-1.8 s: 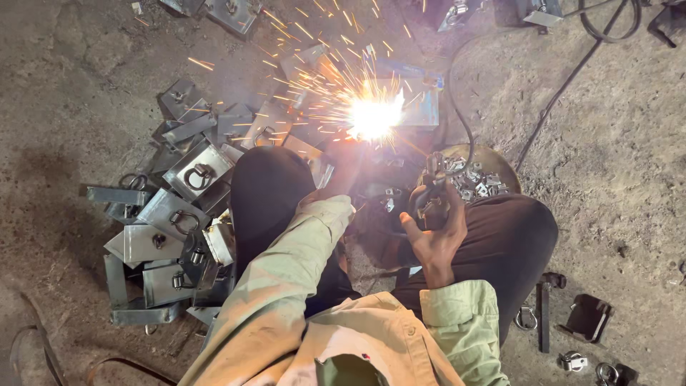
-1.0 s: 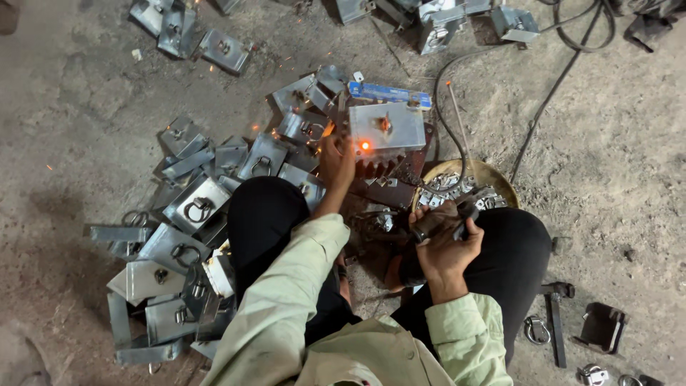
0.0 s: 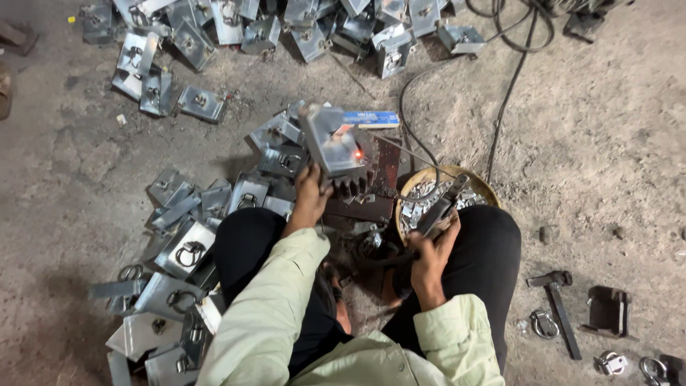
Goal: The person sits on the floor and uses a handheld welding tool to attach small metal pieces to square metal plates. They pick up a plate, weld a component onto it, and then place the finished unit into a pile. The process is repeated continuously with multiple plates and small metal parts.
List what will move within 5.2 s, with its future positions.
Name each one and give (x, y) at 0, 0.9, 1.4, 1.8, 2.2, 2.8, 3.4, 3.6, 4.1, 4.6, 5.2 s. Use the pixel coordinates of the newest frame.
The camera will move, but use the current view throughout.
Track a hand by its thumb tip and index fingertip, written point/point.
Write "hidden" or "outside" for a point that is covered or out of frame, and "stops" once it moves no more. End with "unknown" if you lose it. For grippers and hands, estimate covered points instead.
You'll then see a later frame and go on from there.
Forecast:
welding electrode holder: (438, 212) (387, 213) (384, 217) (383, 212) (389, 210) (429, 203) (415, 205) (418, 200) (407, 198) (432, 205) (461, 204)
square metal latch plate: (334, 139) (331, 148) (326, 149) (331, 144) (335, 144) (325, 146) hidden hidden hidden hidden (216, 62)
square metal latch plate: (195, 335) (195, 335) (195, 335) (195, 335) (195, 335) (195, 335) hidden hidden hidden (217, 306) (318, 151)
left hand: (317, 165)/(321, 167) (328, 172)/(331, 169) (329, 168)/(329, 166) (328, 166)/(330, 165) (331, 167)/(330, 164) (324, 162)/(328, 159) (203, 146)/(189, 146) (216, 256)/(197, 255) (225, 297)/(187, 302) (209, 300)/(208, 301) (280, 143)/(287, 146)
right hand: (415, 235)/(444, 206) (370, 241)/(394, 202) (370, 239)/(387, 198) (373, 238)/(390, 195) (374, 233)/(398, 194) (403, 224)/(448, 199) (395, 228)/(434, 199) (396, 226)/(430, 199) (390, 222)/(422, 197) (408, 227)/(449, 200) (432, 224)/(480, 201)

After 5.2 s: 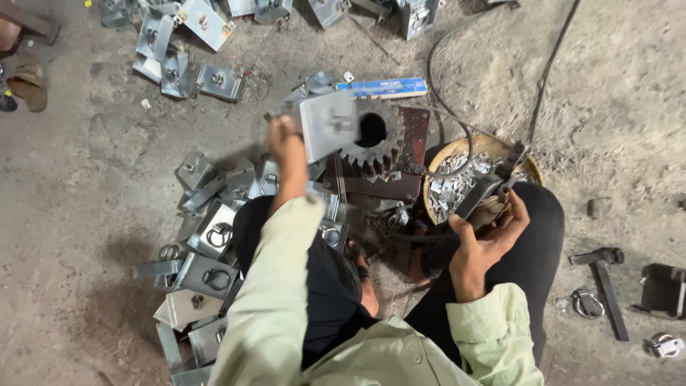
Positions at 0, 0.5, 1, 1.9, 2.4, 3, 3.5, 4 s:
welding electrode holder: (489, 193) (486, 193) (529, 174) (591, 190) (588, 204) (616, 245) (619, 249) (598, 230)
square metal latch plate: (328, 125) (361, 129) stops
left hand: (285, 117)/(294, 120) (328, 127)/(324, 128) (425, 196)/(424, 190) (449, 216)/(441, 170) (450, 196)/(428, 179) (458, 202)/(439, 190) (464, 209)/(446, 196) (452, 221)/(443, 206)
right hand: (454, 215)/(511, 191) (452, 214)/(507, 192) (499, 206)/(556, 173) (590, 205)/(602, 196) (604, 204)/(606, 199) (636, 252)/(622, 227) (640, 249)/(627, 221) (609, 226)/(596, 202)

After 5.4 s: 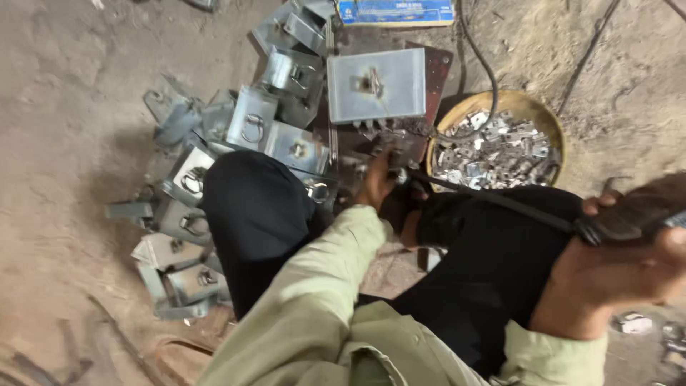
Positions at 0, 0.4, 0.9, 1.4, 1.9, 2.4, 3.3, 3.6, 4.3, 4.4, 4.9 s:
welding electrode holder: (638, 218) (623, 198) (628, 185) (632, 192) (625, 176) (612, 173) (463, 204) (444, 192) (433, 198) (429, 197) (427, 204)
handful of small metal tabs: (386, 155) (369, 146) (373, 139) stops
small metal tab with hole: hidden hidden hidden hidden hidden (382, 131) (324, 120) (321, 117) hidden hidden hidden
left hand: (391, 144)/(396, 149) (353, 139)/(362, 135) (365, 147)/(361, 140) (374, 143)/(373, 138) (379, 131)/(377, 127) (399, 131)/(397, 128) (324, 120)/(325, 128) (319, 116)/(325, 129) outside outside outside
right hand: (657, 238)/(661, 197) (603, 223)/(664, 191) (599, 215)/(672, 180) (601, 223)/(670, 187) (592, 212)/(663, 179) (577, 195)/(651, 163) (433, 210)/(473, 190) (411, 211)/(463, 181) (403, 212)/(448, 185) (398, 212)/(444, 185) (394, 214)/(434, 189)

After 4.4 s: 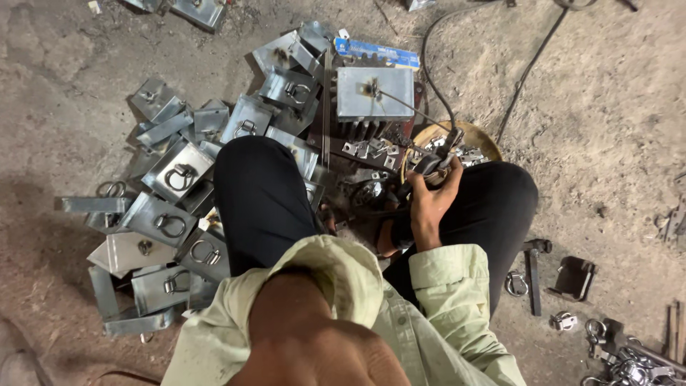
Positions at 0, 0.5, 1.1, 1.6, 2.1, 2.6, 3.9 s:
welding electrode holder: (435, 162) (434, 166) (461, 175) (418, 170) (425, 171) (427, 173) (403, 174)
left hand: (286, 365)/outside (282, 328)/(336, 352) (341, 117)/(346, 125) (344, 111)/(346, 121) (336, 103)/(333, 101) (349, 116)/(345, 122) (349, 115)/(347, 119)
right hand: (412, 174)/(446, 154) (409, 174)/(440, 155) (431, 177)/(464, 162) (394, 185)/(432, 159) (399, 187)/(434, 164) (401, 186)/(436, 164) (384, 190)/(420, 159)

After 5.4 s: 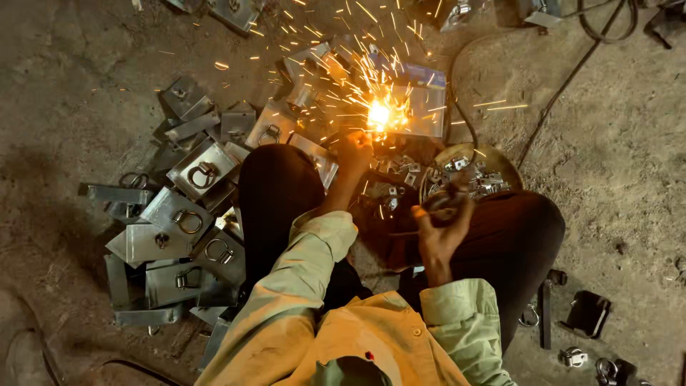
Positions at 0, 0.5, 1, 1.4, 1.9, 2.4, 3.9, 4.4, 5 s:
welding electrode holder: (445, 204) (480, 201) (483, 204) (487, 204) (450, 198) (431, 202) (511, 174) (514, 177) (494, 184)
square metal latch plate: (408, 112) (408, 112) (400, 120) (386, 118) (374, 97) (385, 101) (389, 104) (397, 104) (404, 104)
small metal tab with hole: (377, 131) (376, 132) (371, 149) (416, 141) (410, 113) hidden (429, 92) (430, 76) (435, 78)
left hand: (372, 135)/(369, 140) (346, 113)/(341, 113) (352, 84)/(346, 88) (359, 133)/(361, 136) (356, 122)/(360, 120) (367, 116)/(367, 116) (390, 131)/(388, 129) (372, 135)/(370, 135) (376, 154)/(369, 128)
right hand: (415, 209)/(456, 184) (449, 209)/(485, 192) (457, 211)/(486, 198) (463, 210)/(493, 197) (427, 210)/(478, 186) (409, 208)/(454, 178) (486, 181)/(528, 165) (500, 183)/(531, 166) (501, 181)/(493, 178)

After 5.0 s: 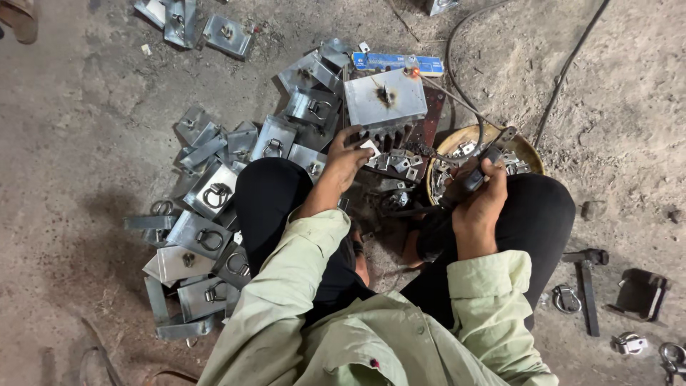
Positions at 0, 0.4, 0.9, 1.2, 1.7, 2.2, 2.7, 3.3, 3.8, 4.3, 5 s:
welding electrode holder: (482, 166) (476, 165) (474, 163) (472, 164) (464, 165) (439, 172) (421, 176) (417, 179) (415, 179) (417, 177) (433, 176)
small metal tab with hole: (370, 149) (363, 152) (353, 133) (353, 138) (356, 126) (361, 132) (360, 129) (361, 131) (360, 133) (366, 130) (366, 127)
left hand: (369, 153)/(359, 128) (371, 156)/(359, 127) (357, 138)/(346, 120) (355, 136)/(343, 132) (356, 133)/(357, 141) (357, 136)/(356, 140) (356, 134)/(358, 142) (358, 135)/(360, 144) (357, 136)/(361, 146) (355, 137)/(352, 138) (357, 136)/(358, 141)
right hand: (488, 163)/(482, 160) (480, 164)/(479, 156) (470, 168)/(476, 152) (469, 169)/(475, 152) (458, 171)/(476, 147) (418, 192)/(456, 162) (401, 195)/(444, 164) (398, 198)/(439, 166) (398, 198)/(437, 166) (397, 195)/(434, 162) (411, 188)/(448, 160)

